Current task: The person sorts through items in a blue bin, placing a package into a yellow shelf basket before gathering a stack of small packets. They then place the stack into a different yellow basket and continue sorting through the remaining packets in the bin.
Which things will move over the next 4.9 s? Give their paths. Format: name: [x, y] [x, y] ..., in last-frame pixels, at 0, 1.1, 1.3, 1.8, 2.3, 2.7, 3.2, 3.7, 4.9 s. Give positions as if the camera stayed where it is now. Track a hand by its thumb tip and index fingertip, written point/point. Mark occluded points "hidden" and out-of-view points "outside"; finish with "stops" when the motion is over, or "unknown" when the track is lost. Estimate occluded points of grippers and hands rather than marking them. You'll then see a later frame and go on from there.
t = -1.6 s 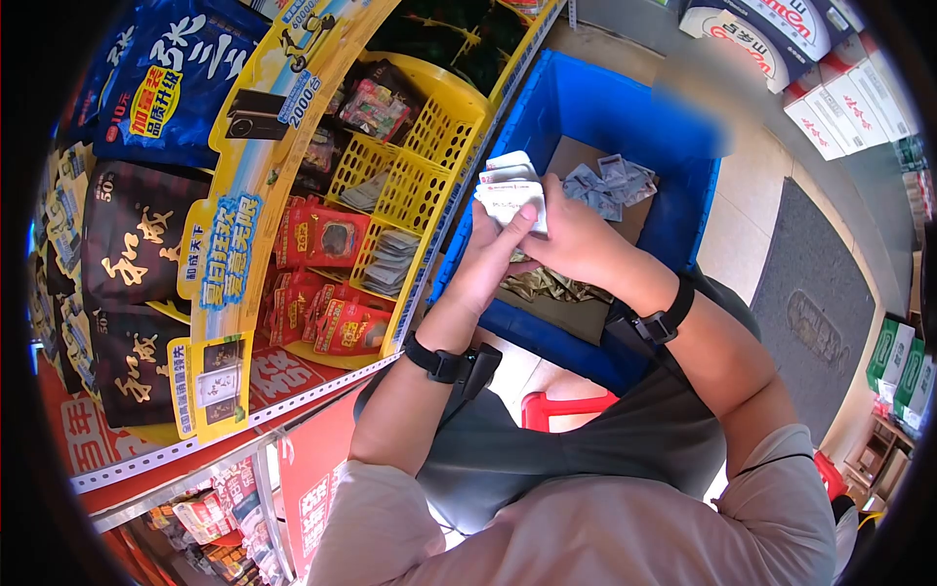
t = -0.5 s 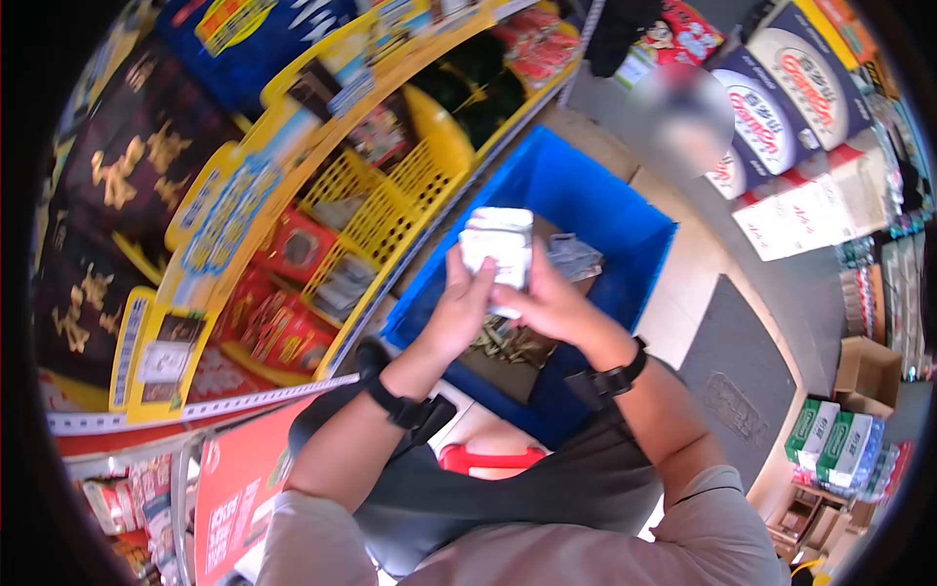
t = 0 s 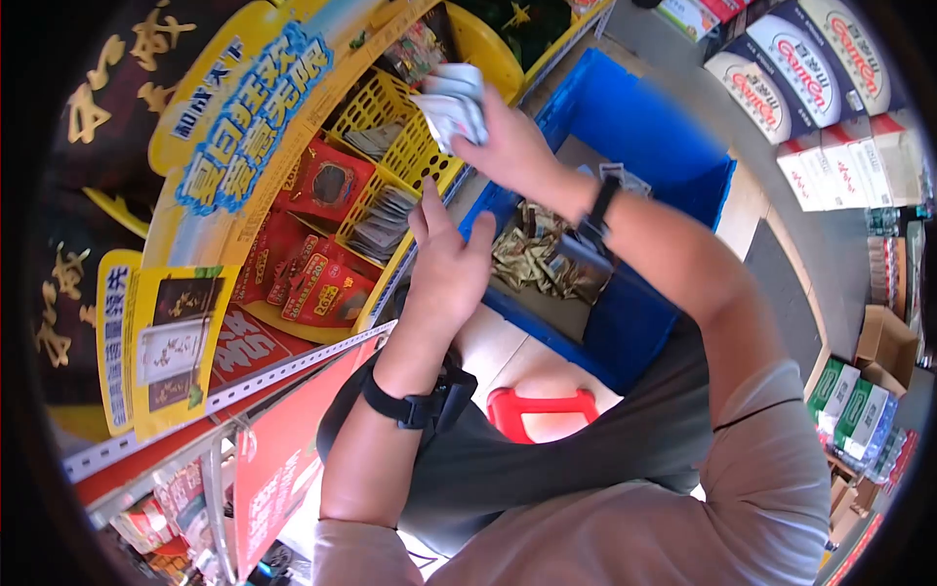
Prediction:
first stack of white packets: [452, 105] [387, 131] [385, 134] [388, 131] [379, 130] [363, 137] [365, 129] [381, 125] [381, 125]
left hand: [485, 214]/[435, 185] [510, 318]/[495, 296] [511, 320]/[498, 299] [514, 321]/[500, 304] [521, 324]/[506, 304] [525, 325]/[512, 308] [526, 328]/[513, 310] [535, 327]/[522, 307] [575, 311]/[568, 287]
right hand: [459, 138]/[474, 98] [391, 121]/[392, 98] [389, 125]/[393, 102] [396, 136]/[398, 117] [384, 132]/[388, 108] [372, 142]/[379, 131] [361, 140]/[371, 125] [384, 126]/[395, 116] [577, 198]/[569, 181]

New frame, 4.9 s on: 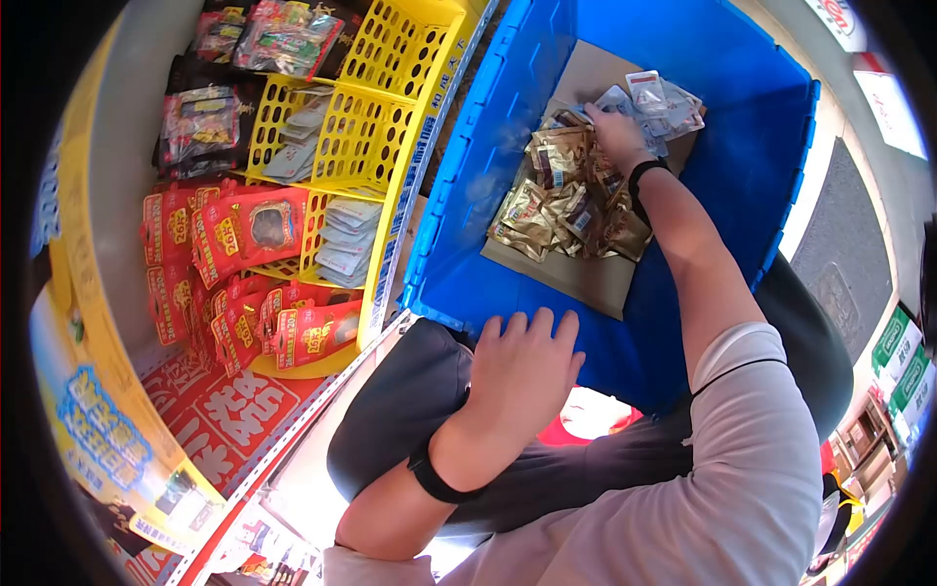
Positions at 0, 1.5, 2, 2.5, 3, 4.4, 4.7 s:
second stack of white packets: [627, 114] [577, 275] [420, 202] [461, 308] [443, 288] [596, 283] [551, 285]
left hand: [571, 359]/[564, 320] [535, 294]/[553, 184] [393, 210]/[393, 159] [447, 311]/[458, 252] [432, 292]/[430, 250] [598, 329]/[590, 227] [547, 305]/[566, 226]
right hand: [600, 129]/[585, 108] [608, 266]/[603, 218] [601, 167]/[593, 147] [552, 182]/[551, 144] [582, 151]/[584, 103] [615, 306]/[657, 267] [577, 312]/[629, 264]

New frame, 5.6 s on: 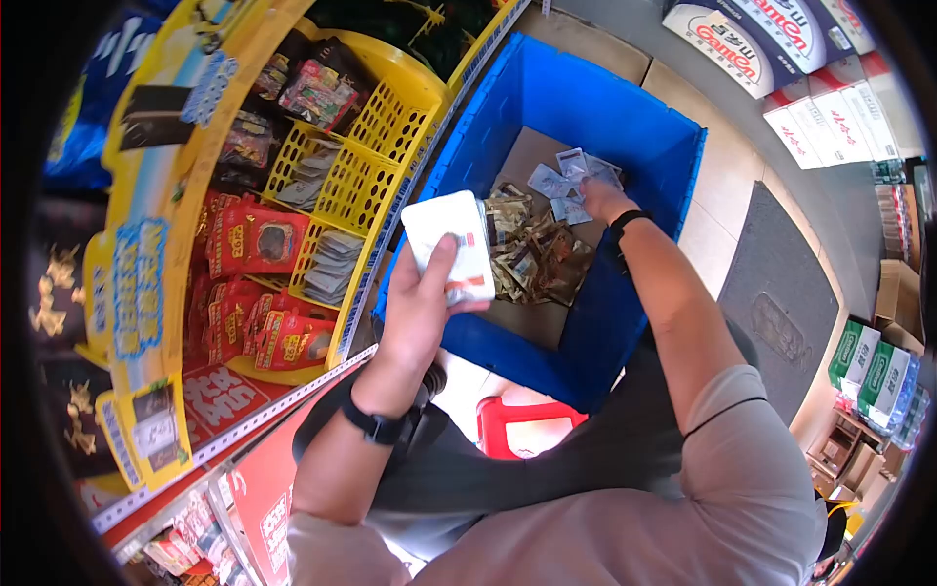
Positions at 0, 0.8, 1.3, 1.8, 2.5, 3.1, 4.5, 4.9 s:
second stack of white packets: [448, 248] [442, 249] [456, 234] [448, 237] [519, 230] [497, 212] [501, 205] [496, 215]
left hand: [448, 236]/[454, 226] [441, 236]/[443, 229] [457, 224]/[460, 213] [447, 226]/[450, 214] [461, 214]/[471, 188] [448, 194]/[463, 178] [481, 202]/[472, 179] [469, 212]/[491, 192]
right hand: [591, 200]/[585, 190] [568, 174]/[569, 160] [559, 163]/[559, 146] [543, 190]/[542, 169] [542, 248]/[533, 185] [516, 230]/[499, 182] [516, 172]/[520, 161] [501, 188]/[521, 170]

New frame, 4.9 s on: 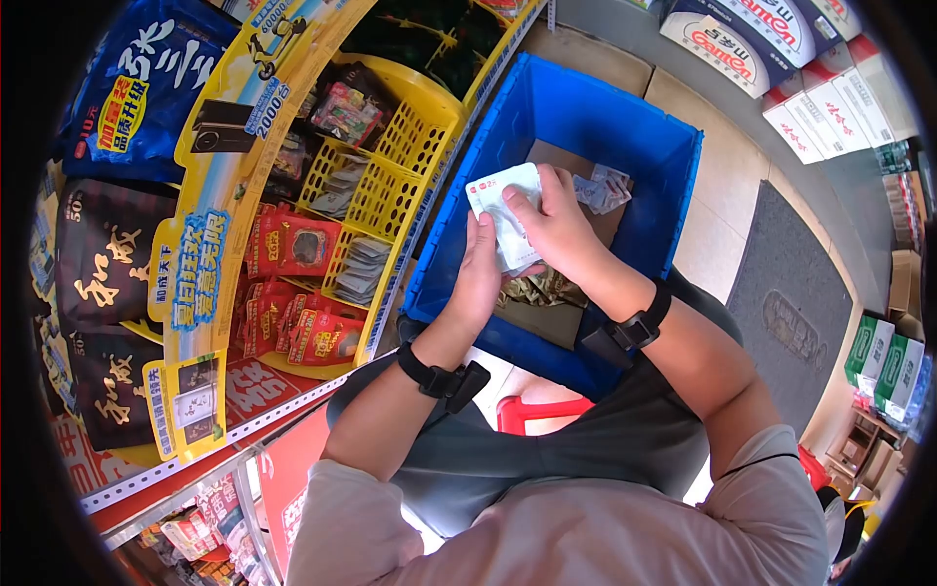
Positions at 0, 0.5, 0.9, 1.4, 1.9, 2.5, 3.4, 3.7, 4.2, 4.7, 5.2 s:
second stack of white packets: [508, 215] [495, 220] [489, 219] [486, 219] [488, 222] [499, 220] [483, 228] [481, 256] [477, 272] [474, 276] [496, 249]
left hand: [485, 212]/[503, 197] [512, 223]/[509, 203] [510, 226]/[499, 199] [508, 230]/[497, 201] [509, 229]/[500, 205] [515, 229]/[503, 198] [484, 236]/[472, 203] [475, 259]/[466, 232] [486, 304]/[468, 246] [493, 277]/[410, 245] [519, 243]/[475, 208]
right hand: [512, 192]/[528, 177] [522, 176]/[501, 174] [511, 181]/[496, 176] [504, 186]/[493, 179] [504, 188]/[495, 179] [504, 184]/[495, 174] [505, 215]/[491, 203] [493, 263]/[481, 247] [474, 316]/[464, 264] [486, 317]/[514, 269] [500, 300]/[524, 237]

